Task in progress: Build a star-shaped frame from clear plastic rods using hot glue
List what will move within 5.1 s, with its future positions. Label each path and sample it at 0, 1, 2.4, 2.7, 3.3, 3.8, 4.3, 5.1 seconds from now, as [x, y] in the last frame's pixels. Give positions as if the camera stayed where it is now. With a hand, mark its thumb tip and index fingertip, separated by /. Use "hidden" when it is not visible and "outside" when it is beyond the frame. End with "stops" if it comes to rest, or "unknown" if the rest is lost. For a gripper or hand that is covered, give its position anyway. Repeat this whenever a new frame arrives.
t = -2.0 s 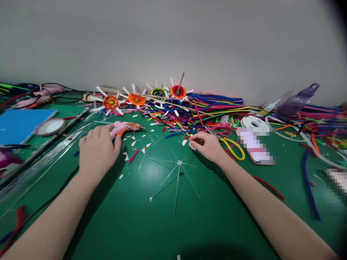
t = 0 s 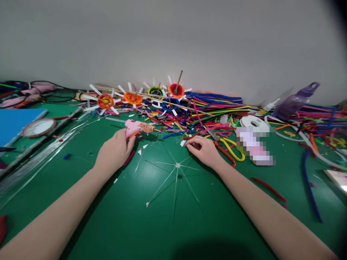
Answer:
pink hot glue gun: [134, 127] [135, 128] [132, 128] [121, 125] [116, 127] [116, 127] [114, 127] [113, 127]
clear plastic rod: [172, 138] [172, 138] [172, 138] [177, 139] [176, 149] [178, 152] stops
left hand: [135, 138]/[129, 132] [135, 138]/[129, 133] [135, 139]/[128, 134] [125, 136]/[116, 132] [121, 135]/[109, 134] [121, 136]/[110, 135] [118, 135]/[106, 133] [117, 135]/[106, 132]
right hand: [189, 146]/[186, 147] [189, 146]/[186, 147] [190, 144]/[187, 145] [192, 140]/[189, 139] [187, 141]/[181, 141] [180, 142]/[177, 144] stops

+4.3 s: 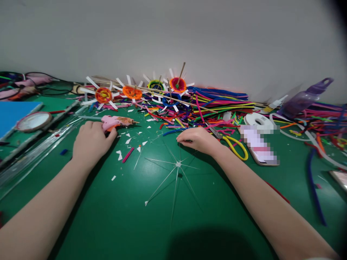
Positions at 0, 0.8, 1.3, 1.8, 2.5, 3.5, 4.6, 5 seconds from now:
right hand: [182, 142]/[177, 145] [181, 142]/[178, 144] [182, 142]/[178, 144] [182, 141]/[179, 143] [184, 140]/[178, 141] [183, 143]/[179, 146] [187, 138]/[176, 137] [191, 131]/[184, 133]

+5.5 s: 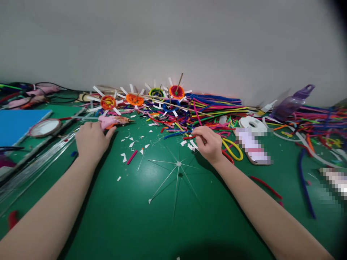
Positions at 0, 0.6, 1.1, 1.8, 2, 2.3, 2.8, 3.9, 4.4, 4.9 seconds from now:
scissors with red and yellow handles: [224, 142] [223, 142] [222, 141] [226, 139] [221, 142] [228, 137] [203, 120] [186, 135] [195, 116] [214, 127]
left hand: [116, 129]/[102, 126] [117, 127]/[106, 118] [128, 140]/[128, 135] [129, 141]/[130, 135] [129, 141]/[130, 136] [129, 141]/[131, 136] [127, 140]/[129, 137] [126, 137]/[127, 135] [107, 132]/[102, 126] [104, 132]/[98, 128]
right hand: [198, 135]/[191, 136] [230, 148]/[227, 144] [226, 152]/[229, 143] [230, 152]/[233, 141] [221, 154]/[227, 145] [221, 149]/[232, 137] [208, 121]/[208, 114] [190, 131]/[193, 131] [198, 126]/[203, 121] [208, 133]/[209, 131]

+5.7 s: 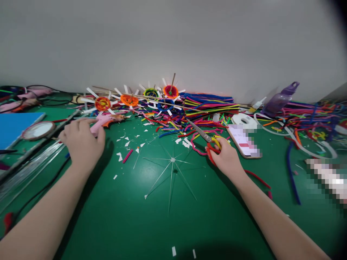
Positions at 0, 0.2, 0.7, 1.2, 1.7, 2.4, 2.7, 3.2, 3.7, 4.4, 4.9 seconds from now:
scissors with red and yellow handles: [209, 140] [209, 140] [206, 143] [198, 156] [207, 162] [207, 164] [207, 164] [209, 162] [209, 162] [207, 163] [209, 161]
left hand: [105, 129]/[98, 123] [136, 144]/[137, 143] [160, 162]/[162, 159] [157, 161]/[159, 158] [157, 159]/[157, 156] [157, 161]/[156, 159] [157, 161]/[156, 161] stops
right hand: [209, 149]/[212, 143] [210, 150]/[212, 146] [207, 152]/[209, 147] [206, 164]/[205, 156] [216, 169]/[214, 165] [217, 169]/[217, 166] [218, 168]/[216, 165] stops

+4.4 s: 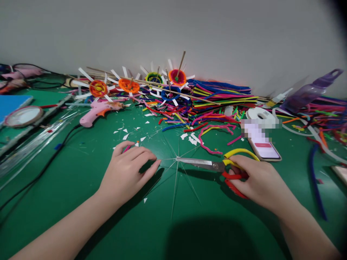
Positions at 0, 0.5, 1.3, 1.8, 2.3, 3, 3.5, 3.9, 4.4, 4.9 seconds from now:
pink hot glue gun: [99, 107] [99, 107] [99, 107] [98, 107] [101, 106] [114, 111] [129, 123] [136, 129] [137, 130] [141, 133]
scissors with red and yellow handles: [220, 167] [223, 165] [230, 140] [228, 145] stops
left hand: [157, 162]/[156, 161] [156, 163]/[155, 161] [142, 150]/[142, 151] [90, 118]/[85, 116] [100, 110]/[92, 113] [110, 125]/[103, 114] [133, 140]/[120, 125] [136, 147]/[125, 129] [132, 147]/[126, 129] [136, 149]/[130, 132]
right hand: [234, 174]/[231, 169] [234, 173]/[232, 167] [232, 153]/[237, 145] [232, 153]/[241, 151] [231, 159]/[231, 147] [224, 158]/[217, 153] [230, 156]/[223, 151] [236, 154]/[229, 151] stops

